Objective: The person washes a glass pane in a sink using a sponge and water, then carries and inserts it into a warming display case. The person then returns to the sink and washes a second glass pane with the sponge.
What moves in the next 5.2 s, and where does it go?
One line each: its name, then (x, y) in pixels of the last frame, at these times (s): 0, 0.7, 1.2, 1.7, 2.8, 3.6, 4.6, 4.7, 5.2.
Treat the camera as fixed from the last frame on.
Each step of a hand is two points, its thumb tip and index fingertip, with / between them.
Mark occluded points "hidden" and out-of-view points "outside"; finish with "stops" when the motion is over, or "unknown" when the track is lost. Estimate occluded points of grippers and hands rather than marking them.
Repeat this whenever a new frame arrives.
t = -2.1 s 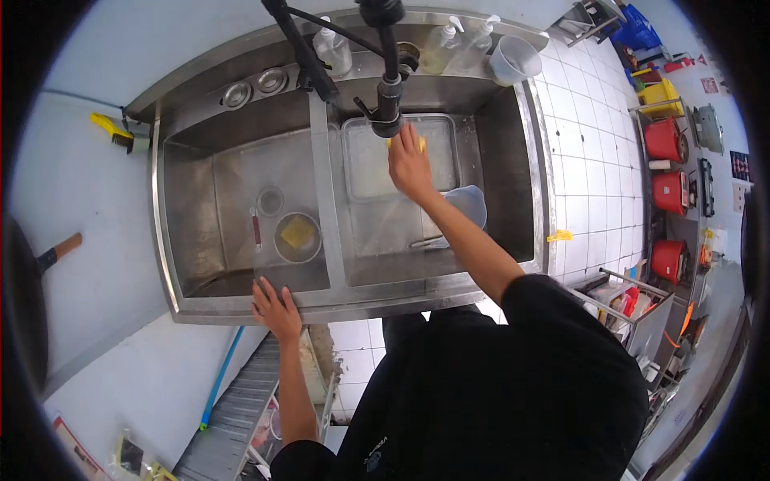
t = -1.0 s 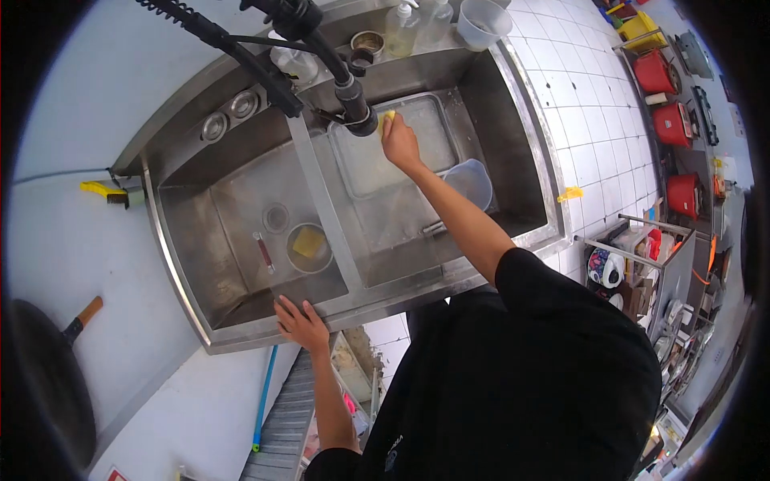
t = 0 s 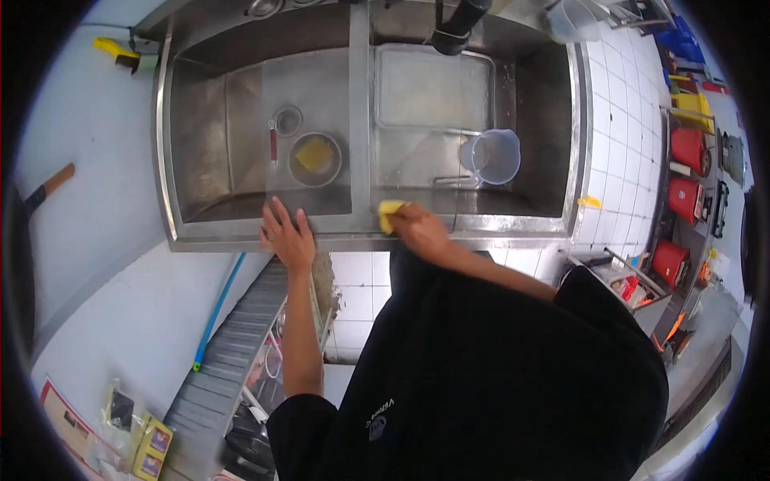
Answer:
yellow sponge: (390, 215) (551, 109) (580, 12) stops
glass pane with red-brown handle: (351, 142) (351, 142) (351, 142) (363, 127) (373, 129) (376, 126) (425, 123) (439, 119) (463, 121)
black faucet spray head with spring hose: (457, 28) (457, 28) (457, 28) (457, 28) (461, 38) (420, 3) outside (449, 1) (472, 52)
left hand: (301, 212)/(276, 198) (299, 214)/(274, 200) (291, 191)/(262, 184) (279, 148)/(277, 157) (280, 141)/(289, 151) (342, 119)/(334, 136) (466, 121)/(445, 118) (477, 123)/(456, 119) (503, 123)/(483, 117)
right hand: (400, 228)/(393, 219) (570, 117)/(573, 115) (474, 18)/(462, 19) outside (434, 4)/(429, 9) outside outside outside (425, 30)/(441, 34)

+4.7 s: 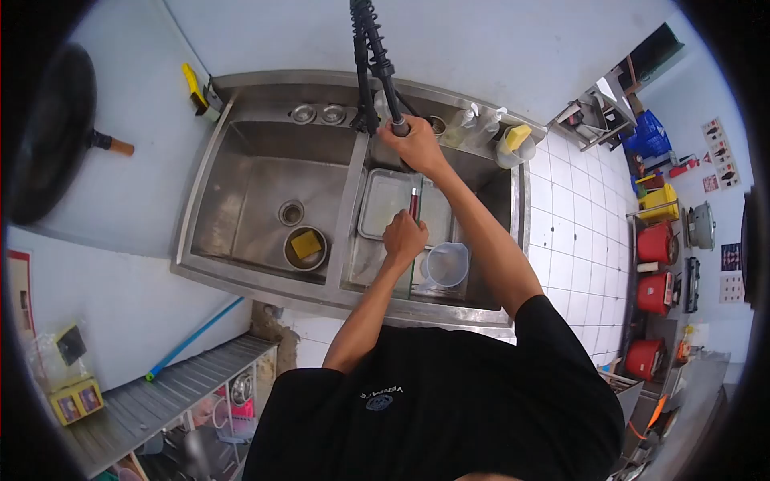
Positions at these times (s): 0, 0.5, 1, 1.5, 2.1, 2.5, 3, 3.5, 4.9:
glass pane with red-brown handle: (399, 224) (416, 228) (411, 222) (404, 221) (408, 219) (398, 224) (405, 230) (409, 232) (443, 233)
black faucet spray head with spring hose: (403, 138) (411, 170) (397, 165) (402, 191) (400, 147) (397, 135) (383, 170) (391, 157) (373, 162)
left hand: (420, 222)/(407, 220) (440, 224)/(427, 221) (424, 199)/(412, 194) (415, 191)/(415, 184) (392, 202)/(388, 205) (369, 216)/(366, 222) (360, 218)/(360, 222) (373, 216)/(369, 219) (410, 230)/(407, 230)
right hand: (380, 131)/(392, 137) (384, 155)/(394, 158) (378, 159)/(385, 159) (378, 171)/(386, 172) (382, 136)/(387, 131) (377, 123)/(388, 131) (366, 154)/(372, 155) (375, 152)/(382, 152) (432, 220)/(433, 216)

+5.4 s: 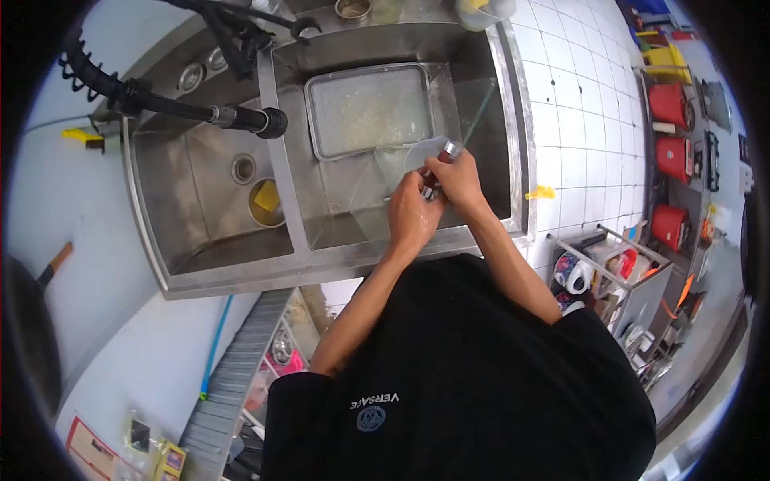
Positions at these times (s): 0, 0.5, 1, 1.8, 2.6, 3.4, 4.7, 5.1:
glass pane with red-brown handle: (415, 174) (424, 185) (423, 186) (428, 186) (428, 186) (426, 184) (421, 188) (420, 187)
left hand: (445, 192)/(428, 178) (417, 201)/(414, 181) (419, 202)/(416, 177) (411, 198)/(413, 181) (417, 192)/(420, 175) (389, 181)/(383, 170) (412, 193)/(418, 178) (282, 142)/(249, 135)
right hand: (428, 162)/(433, 158) (446, 182)/(453, 179) (447, 185)/(453, 183) (441, 186)/(447, 183) stops

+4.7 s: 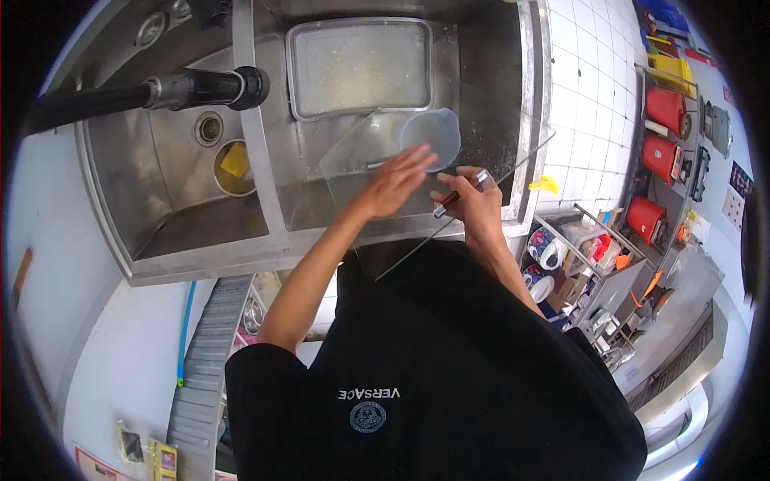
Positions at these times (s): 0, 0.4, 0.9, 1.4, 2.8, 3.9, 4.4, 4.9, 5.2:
glass pane with red-brown handle: (427, 174) (427, 174) (426, 173) (426, 173) (419, 159) (396, 150) (364, 144) (366, 126) (358, 135)
black faucet spray head with spring hose: (217, 89) (217, 89) (349, 87) (279, 146) (239, 78) (209, 88) (270, 9) outside (341, 9)
left hand: (413, 174)/(419, 156) (261, 117)/(215, 106) (364, 59)/(352, 51) (284, 109)/(282, 113) (344, 163)/(280, 127) (387, 170)/(383, 146) (331, 163)/(328, 149) (313, 166)/(311, 153) (311, 152)/(306, 139)
right hand: (454, 177)/(457, 173) (451, 177)/(457, 171) (452, 178)/(455, 172) (453, 179)/(455, 171) (427, 167)/(436, 165) (172, 146)/(183, 62) (201, 42)/(226, 13) outside outside/(326, 15)

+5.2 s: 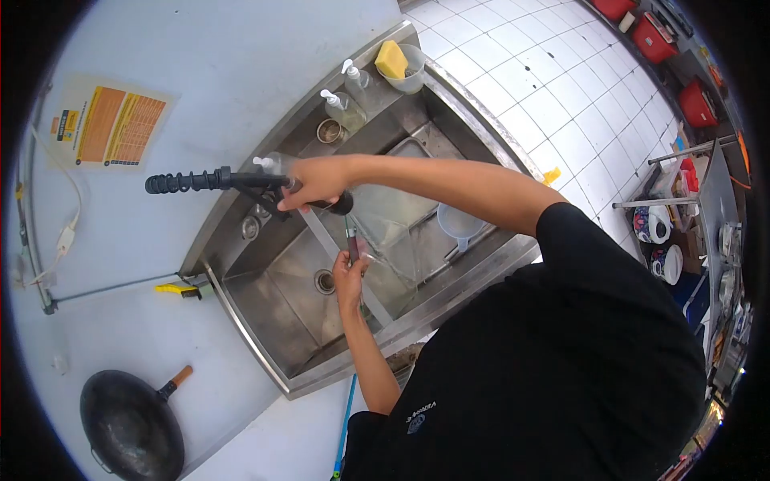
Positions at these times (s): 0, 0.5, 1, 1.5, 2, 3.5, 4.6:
glass pane with red-brown handle: (385, 238) (380, 247) (378, 247) (372, 262) (395, 280) (367, 276) (366, 308)
black faucet spray head with spring hose: (322, 194) (321, 226) (324, 205) (320, 196) stops
left hand: (365, 259)/(360, 253) (352, 245)/(347, 235) (349, 248)/(345, 243) (358, 257)/(351, 252) (384, 264)/(381, 267) (370, 258)/(383, 255) (375, 273)/(383, 260)
right hand: (285, 209)/(308, 207) (285, 235)/(310, 242) (292, 214)/(305, 213) (392, 225)/(392, 212) (417, 307)/(398, 273) (396, 284)/(399, 274) (418, 291)/(401, 276)

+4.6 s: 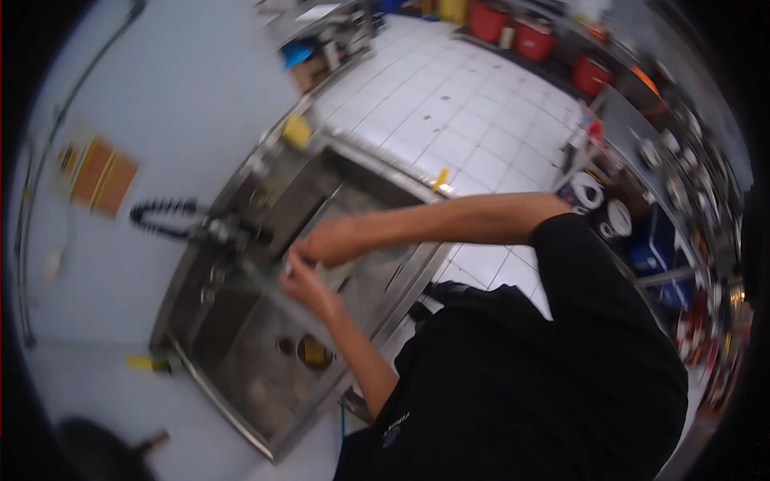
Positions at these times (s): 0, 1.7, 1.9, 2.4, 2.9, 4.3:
glass pane with red-brown handle: (289, 289) (646, 222) (654, 236) (704, 299) (714, 336) hidden
left hand: (286, 250)/(296, 250) (572, 188)/(566, 172) (621, 198)/(615, 182) (707, 260)/(705, 257) (724, 305)/(722, 305) unknown
right hand: (327, 265)/(310, 256) (659, 258)/(652, 270) (672, 273)/(665, 284) (697, 348)/(691, 353) (704, 376)/(699, 377) unknown

